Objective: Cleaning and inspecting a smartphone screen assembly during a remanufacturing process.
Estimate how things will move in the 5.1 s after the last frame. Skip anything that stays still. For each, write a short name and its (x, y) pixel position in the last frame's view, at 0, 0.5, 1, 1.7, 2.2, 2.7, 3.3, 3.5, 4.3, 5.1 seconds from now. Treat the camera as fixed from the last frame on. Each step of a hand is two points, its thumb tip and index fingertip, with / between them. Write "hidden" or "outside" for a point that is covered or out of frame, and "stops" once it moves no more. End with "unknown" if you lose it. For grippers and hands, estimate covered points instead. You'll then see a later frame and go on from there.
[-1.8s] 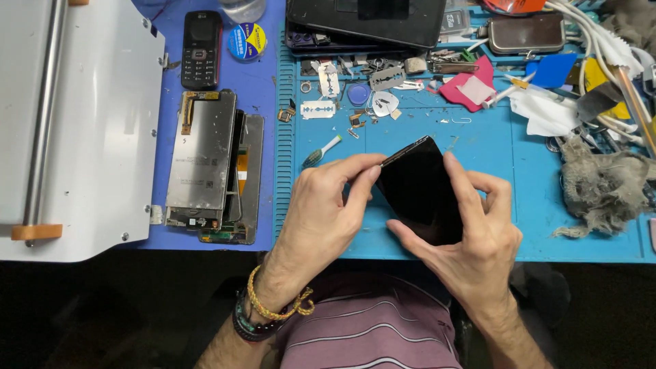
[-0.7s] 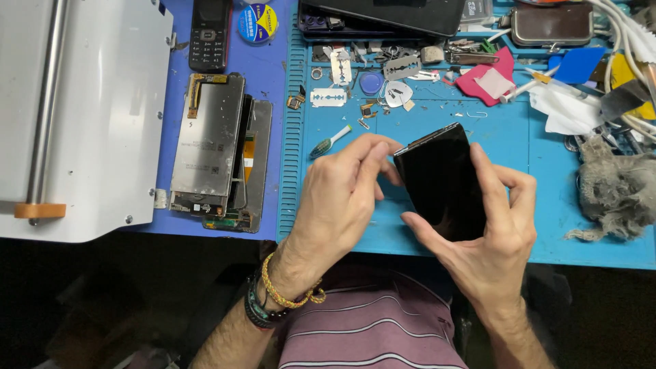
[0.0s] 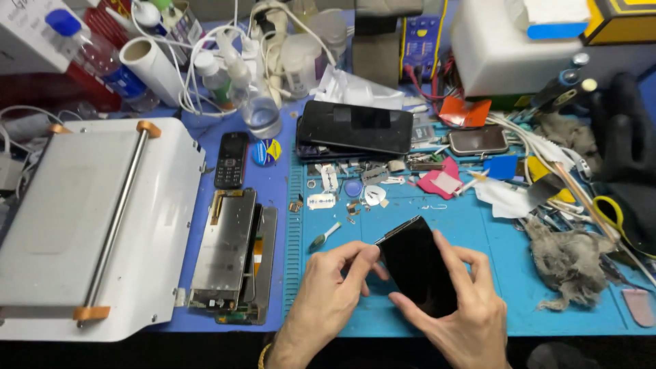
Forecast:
black smartphone screen assembly: (418, 269) (418, 270) (419, 270) (427, 281) (424, 278) (428, 278) (411, 281) (409, 287) (417, 309) (437, 320)
left hand: (377, 247)/(384, 277) (385, 256)/(382, 280) (396, 264)/(382, 285) (399, 278)/(392, 290) (390, 280)/(392, 297) (391, 285)/(393, 276) (380, 269)/(378, 286) (381, 270)/(377, 285) (391, 287)/(391, 291) (382, 282)/(387, 260)
right hand: (397, 295)/(440, 233) (394, 291)/(440, 235) (393, 290)/(442, 235) (401, 307)/(444, 241) (399, 308)/(445, 242) (400, 310)/(449, 242) (442, 276)/(431, 263) (441, 282)/(436, 269) (439, 280)/(432, 270) (457, 305)/(458, 252)

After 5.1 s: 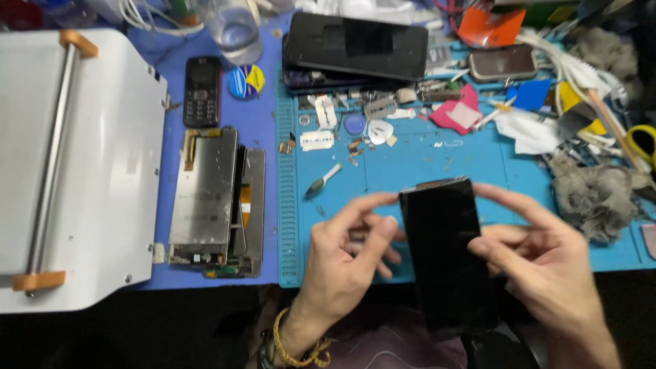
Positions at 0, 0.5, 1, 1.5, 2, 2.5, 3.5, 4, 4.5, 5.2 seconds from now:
black smartphone screen assembly: (449, 258) (464, 254) (512, 268) (318, 307) (275, 305) (258, 329) (321, 325) (346, 310) (343, 268) (430, 228)
frayed grey cleaning rag: (597, 199) (597, 199) (597, 199) (597, 199) (506, 209) (478, 206) (421, 200) (522, 226) (558, 238) (603, 252)
left hand: (394, 224)/(398, 199) (358, 214)/(360, 198) (420, 244)/(417, 211) (315, 274)/(352, 251) (234, 285)/(281, 215) (235, 307)/(281, 238) (309, 316)/(337, 241) (334, 285)/(352, 231) (356, 255)/(348, 195) (438, 242)/(449, 212)
right hand: (472, 243)/(475, 187) (483, 233)/(494, 193) (549, 246)/(568, 217) (579, 199)/(606, 164) (529, 215)/(512, 184) (408, 233)/(365, 221) (432, 212)/(415, 202) (525, 241)/(516, 234) (627, 320)/outside (582, 244)/(596, 237)

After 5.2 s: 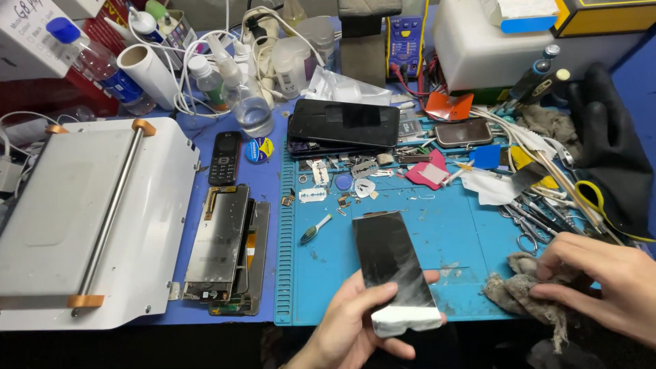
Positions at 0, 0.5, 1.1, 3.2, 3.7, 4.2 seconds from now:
black smartphone screen assembly: (395, 273) (405, 275) (396, 288) (380, 296) (361, 310) (349, 314)
frayed grey cleaning rag: (533, 292) (521, 287) (515, 279) (513, 284) stops
left hand: (398, 282)/(412, 261) (409, 295)/(415, 265) (400, 341)/(359, 270) (345, 294)/(371, 254) (389, 340)/(356, 358) (375, 343)/(374, 337)
right hand: (533, 291)/(545, 285) (523, 293)/(533, 286) (523, 301)/(519, 275) unknown

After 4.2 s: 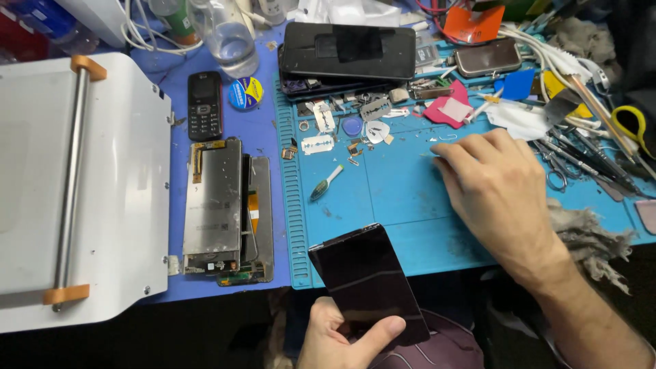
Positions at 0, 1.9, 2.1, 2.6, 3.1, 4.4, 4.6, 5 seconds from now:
black smartphone screen assembly: (368, 290) (435, 301) (469, 317) (445, 280) (479, 284) (443, 323) (446, 308) (448, 309)
left hand: (401, 321)/(399, 313) (451, 329)/(417, 337) (461, 335)/(442, 342) (435, 304)/(426, 305) (403, 313)/(443, 301) (430, 306)/(417, 303) (428, 305)/(423, 303) (425, 302)/(423, 311)

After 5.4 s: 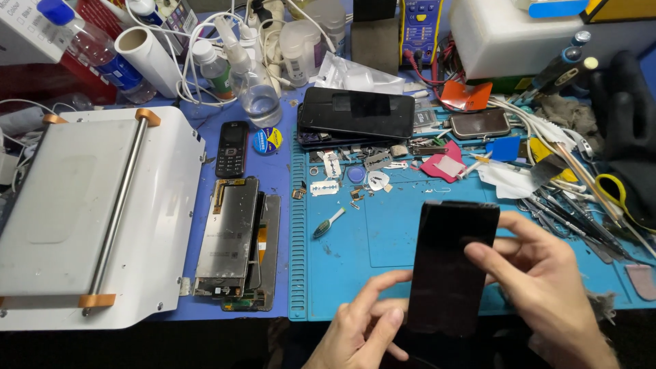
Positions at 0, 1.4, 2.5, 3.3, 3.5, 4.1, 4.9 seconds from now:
black smartphone screen assembly: (451, 269) (423, 260) (426, 268) (454, 259) (427, 246) (419, 263) (408, 265)
frayed grey cleaning rag: (579, 305) (579, 305) (544, 277) (555, 270) (553, 269) (549, 265) (549, 276)
left hand: (400, 307)/(413, 272) (443, 345)/(431, 302) (429, 282)/(472, 276) (445, 297)/(428, 219) (464, 280)/(413, 225) (414, 262)/(396, 201) (430, 328)/(410, 276)
right hand: (469, 250)/(465, 226) (569, 295)/(575, 256) (553, 267)/(569, 267) (569, 257)/(577, 259) (567, 256)/(575, 255) (561, 253)/(572, 253) (566, 265)/(581, 262)

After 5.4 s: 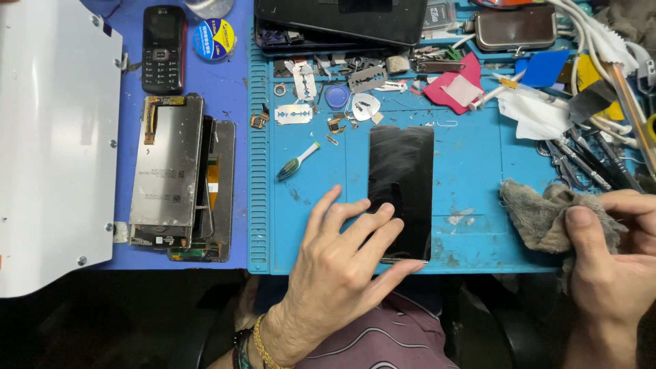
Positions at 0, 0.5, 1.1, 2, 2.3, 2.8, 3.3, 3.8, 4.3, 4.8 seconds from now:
black smartphone screen assembly: (401, 195) (416, 191) (419, 201) stops
frayed grey cleaning rag: (556, 218) (551, 208) (550, 208) (551, 206) (550, 205) (554, 219) (437, 240) (408, 259) (398, 302) (458, 251)
left hand: (423, 262)/(400, 226) (451, 219)/(417, 159) (460, 228)/(431, 135) (458, 206)/(444, 117) (458, 197)/(418, 130) (459, 229)/(460, 163) (416, 267)/(409, 236) (385, 285)/(408, 258) (397, 294)/(404, 284) (419, 311)/(436, 228)
right hand: (580, 207)/(596, 207) (577, 195)/(587, 195) (573, 196)/(582, 194) (573, 193)/(583, 191) (572, 193)/(582, 192) (584, 211)/(587, 208) (488, 303)/(466, 189) (393, 288)/(407, 223) (442, 363)/(442, 230) (461, 257)/(481, 246)

